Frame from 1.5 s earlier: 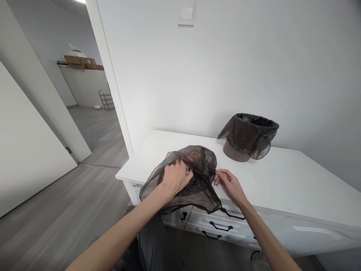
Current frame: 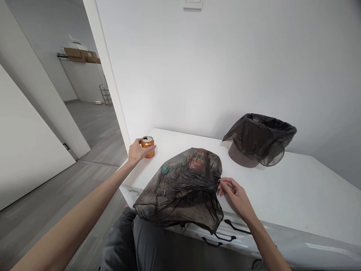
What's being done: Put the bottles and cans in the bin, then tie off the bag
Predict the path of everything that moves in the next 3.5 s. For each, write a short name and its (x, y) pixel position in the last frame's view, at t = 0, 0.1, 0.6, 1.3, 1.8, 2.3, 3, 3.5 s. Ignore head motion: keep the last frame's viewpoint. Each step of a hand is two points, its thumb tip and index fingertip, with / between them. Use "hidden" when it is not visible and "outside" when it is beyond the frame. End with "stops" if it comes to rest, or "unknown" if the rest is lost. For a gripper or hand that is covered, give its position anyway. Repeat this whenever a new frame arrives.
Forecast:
loose black plastic bag: (183, 190) (183, 190) (187, 186) (187, 177) (185, 179) (178, 183) stops
clear bottle with teal cap: (174, 165) (174, 165) (174, 165) (173, 169) (159, 168) (110, 153) (138, 141) (142, 142)
left hand: (155, 147)/(144, 142) (156, 147)/(144, 141) (186, 196)/(187, 195) (171, 169)/(165, 165) (150, 171)/(148, 160) (104, 138)/(102, 137) (147, 148)/(135, 140) (139, 159)/(129, 147)

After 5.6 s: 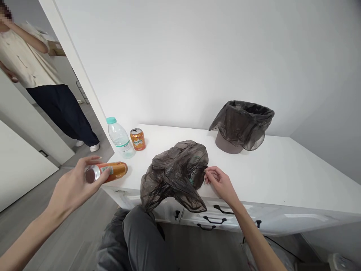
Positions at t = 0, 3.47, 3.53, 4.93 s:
loose black plastic bag: (175, 173) (171, 177) (171, 178) (160, 187)
orange soda can: (107, 172) (114, 161) stops
clear bottle with teal cap: (193, 177) hidden (132, 140) (133, 142)
right hand: (206, 171)/(205, 172) (204, 173)/(205, 177) (204, 174)/(205, 177) (190, 180)/(187, 170)

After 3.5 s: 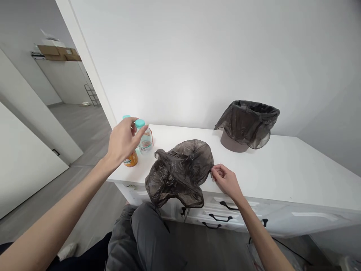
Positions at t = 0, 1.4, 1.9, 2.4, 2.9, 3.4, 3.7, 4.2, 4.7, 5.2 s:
loose black plastic bag: (179, 172) (167, 181) (171, 180) (188, 176) (195, 177) (196, 176) (203, 168) (205, 168) (193, 170) (185, 170)
left hand: (147, 126)/(141, 126) (150, 175)/(163, 164) (167, 185)/(172, 170) (162, 169)/(168, 160) (184, 194)/(186, 172) (154, 187)/(174, 174) (181, 155)/(185, 138) (189, 163)/(190, 154) (196, 197)/(200, 195) (193, 190)/(193, 182)
right hand: (211, 168)/(212, 172) (198, 174)/(194, 165) (201, 161)/(200, 160) (232, 153)/(234, 150) (221, 187)/(217, 168) (237, 191)/(228, 183) (232, 176)/(236, 183) (232, 179)/(241, 188) (193, 151)/(193, 149) (184, 167)/(182, 153)

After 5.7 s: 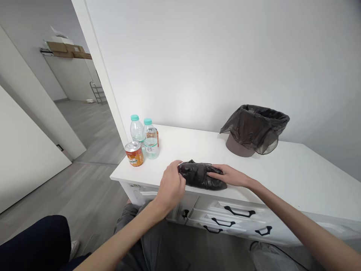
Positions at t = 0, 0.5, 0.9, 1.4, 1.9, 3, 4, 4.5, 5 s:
loose black plastic bag: (200, 175) (198, 173) (197, 174) (197, 175) (237, 177) (264, 176) stops
small brown waste bin: (248, 135) (248, 135) (248, 135) (248, 135) (248, 135) hidden (202, 149) (202, 146) (202, 146)
black bin liner: (257, 125) (257, 125) (257, 125) (257, 125) (257, 125) hidden (203, 137) stops
left hand: (183, 174)/(187, 166) (194, 181)/(197, 169) (190, 181)/(194, 170) (178, 176)/(180, 164) (174, 175)/(176, 163) (174, 174)/(175, 163) (174, 175)/(175, 164) (171, 179)/(175, 168) (173, 177)/(176, 167)
right hand: (208, 174)/(207, 175) (206, 167)/(208, 158) (185, 177)/(186, 164) (190, 176)/(191, 165) (232, 179)/(226, 167) unknown

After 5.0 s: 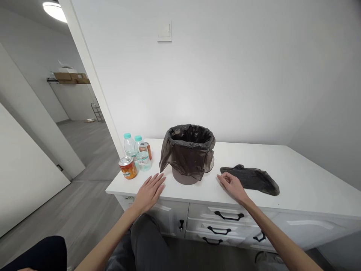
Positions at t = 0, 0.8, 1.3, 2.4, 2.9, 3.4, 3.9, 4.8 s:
clear bottle with teal cap: (130, 148) (130, 148) (130, 148) (130, 148) (133, 151) (132, 110) (194, 136) (192, 145)
clear bottle with teal cap: (143, 154) (143, 154) (145, 152) (181, 138) hidden hidden hidden hidden
left hand: (163, 188)/(167, 178) (145, 150)/(141, 141) (147, 144)/(144, 137) (186, 134)/(188, 131) (135, 138)/(133, 132) (128, 114)/(125, 100) (198, 132)/(202, 126) (151, 150)/(150, 145)

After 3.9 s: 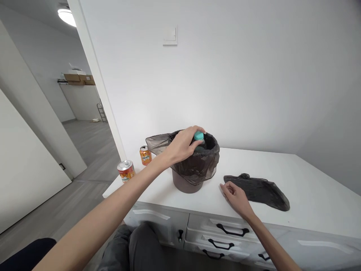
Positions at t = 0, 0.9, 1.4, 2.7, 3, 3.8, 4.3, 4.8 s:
orange soda can: (146, 155) (148, 157) (136, 126) (189, 147) (189, 147) (189, 147) hidden hidden
clear bottle with teal cap: (198, 143) (196, 152) (196, 152) (196, 152) (196, 152) (196, 152) hidden hidden
orange soda can: (127, 171) (127, 171) (127, 171) (129, 173) (129, 174) (183, 130) (206, 130) (207, 135)
left hand: (202, 139)/(206, 133) (153, 154)/(152, 148) (138, 133)/(126, 119) (134, 170)/(129, 162) (133, 171)/(129, 163) (176, 130)/(161, 108) (204, 136)/(201, 118) (209, 139)/(210, 129)

